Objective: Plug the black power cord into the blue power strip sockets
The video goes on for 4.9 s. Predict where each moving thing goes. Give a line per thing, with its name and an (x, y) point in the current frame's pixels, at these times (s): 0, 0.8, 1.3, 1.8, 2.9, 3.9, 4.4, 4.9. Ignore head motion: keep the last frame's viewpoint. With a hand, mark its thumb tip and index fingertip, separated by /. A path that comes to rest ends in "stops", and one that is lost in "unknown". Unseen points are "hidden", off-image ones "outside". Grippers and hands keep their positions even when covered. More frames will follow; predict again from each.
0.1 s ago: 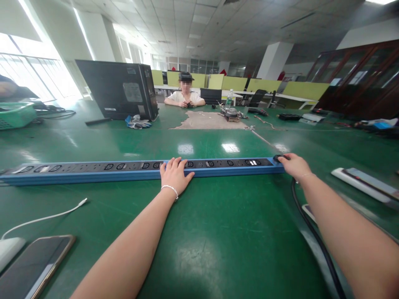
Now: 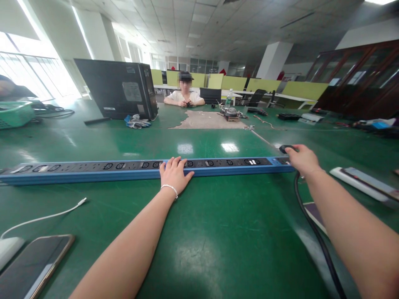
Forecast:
black power cord with plug: hidden (268, 158) (270, 157) (269, 158) (269, 160) (268, 158) (256, 158) (244, 158)

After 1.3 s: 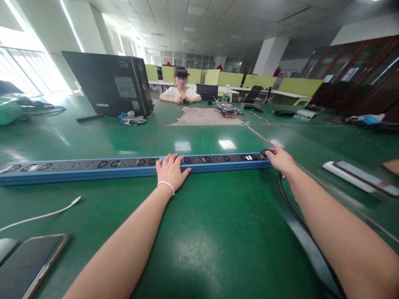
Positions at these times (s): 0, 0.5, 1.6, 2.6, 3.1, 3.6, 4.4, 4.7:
black power cord with plug: (266, 153) (265, 153) (265, 156) (264, 154) (253, 154) (241, 154) (238, 156) (238, 156)

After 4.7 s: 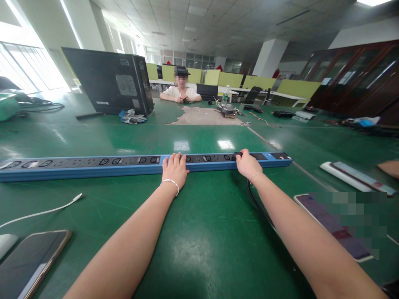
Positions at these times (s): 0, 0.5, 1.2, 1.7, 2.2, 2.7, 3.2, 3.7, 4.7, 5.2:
black power cord with plug: (238, 155) (237, 155) (237, 155) (237, 155) (236, 155) (238, 155) (238, 156) (238, 155) (206, 153) (200, 153)
left hand: (186, 170)/(185, 156) (186, 169)/(185, 156) (187, 169)/(184, 156) (187, 170)/(185, 156) (187, 169)/(185, 156) (187, 169)/(185, 156) (188, 161)/(186, 157) stops
right hand: (238, 155)/(240, 154) (237, 155)/(240, 154) (236, 156)/(240, 156) (238, 156)/(240, 158) (237, 155)/(240, 156) (238, 157)/(240, 157) (238, 156)/(241, 158) (238, 155)/(240, 158) (207, 152)/(205, 152) (199, 152)/(198, 152)

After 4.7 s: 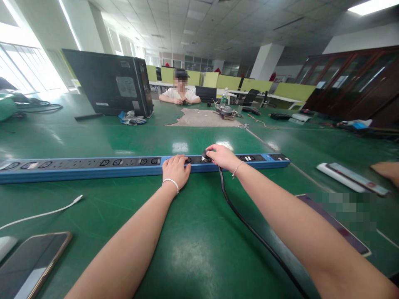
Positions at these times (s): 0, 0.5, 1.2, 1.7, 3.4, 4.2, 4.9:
black power cord with plug: (207, 154) (200, 154) (202, 157) (199, 156) (200, 160) stops
left hand: (189, 164)/(188, 160) (189, 164)/(188, 159) (190, 164)/(189, 159) (189, 164)/(188, 159) (196, 164)/(191, 157) (203, 159)/(201, 161) (202, 158)/(200, 160)
right hand: (208, 153)/(205, 153) (199, 154)/(199, 153) (202, 154)/(201, 153) (198, 156)/(199, 155) (218, 165)/(215, 158) (214, 164)/(212, 158) (214, 164)/(212, 158)

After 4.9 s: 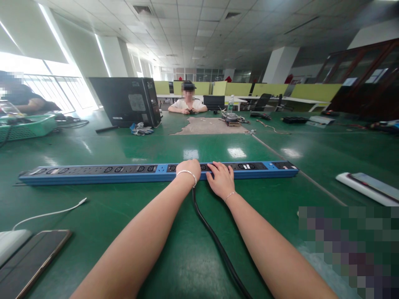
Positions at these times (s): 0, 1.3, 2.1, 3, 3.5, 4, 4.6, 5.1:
black power cord with plug: (193, 168) (192, 167) (191, 167) (163, 152) (156, 163) (159, 165) stops
left hand: (195, 166)/(195, 168) (197, 165)/(194, 165) (196, 164)/(194, 164) (162, 151)/(164, 149) (158, 160)/(155, 161) (163, 163)/(159, 164) (163, 167)/(162, 163) (163, 167)/(162, 164)

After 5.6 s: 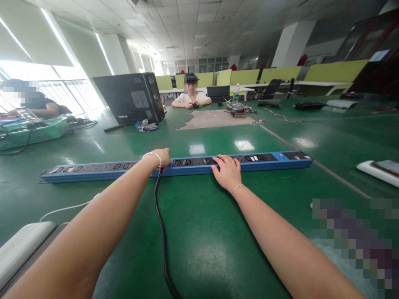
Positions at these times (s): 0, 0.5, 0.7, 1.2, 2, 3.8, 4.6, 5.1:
black power cord with plug: (164, 161) (165, 162) (164, 163) (164, 162) (164, 163) (133, 160) stops
left hand: (170, 163)/(169, 159) (171, 160)/(168, 158) (171, 160)/(167, 159) (171, 161)/(168, 157) (171, 161)/(168, 158) (133, 157)/(130, 161) (137, 160)/(133, 163) (139, 162)/(133, 161)

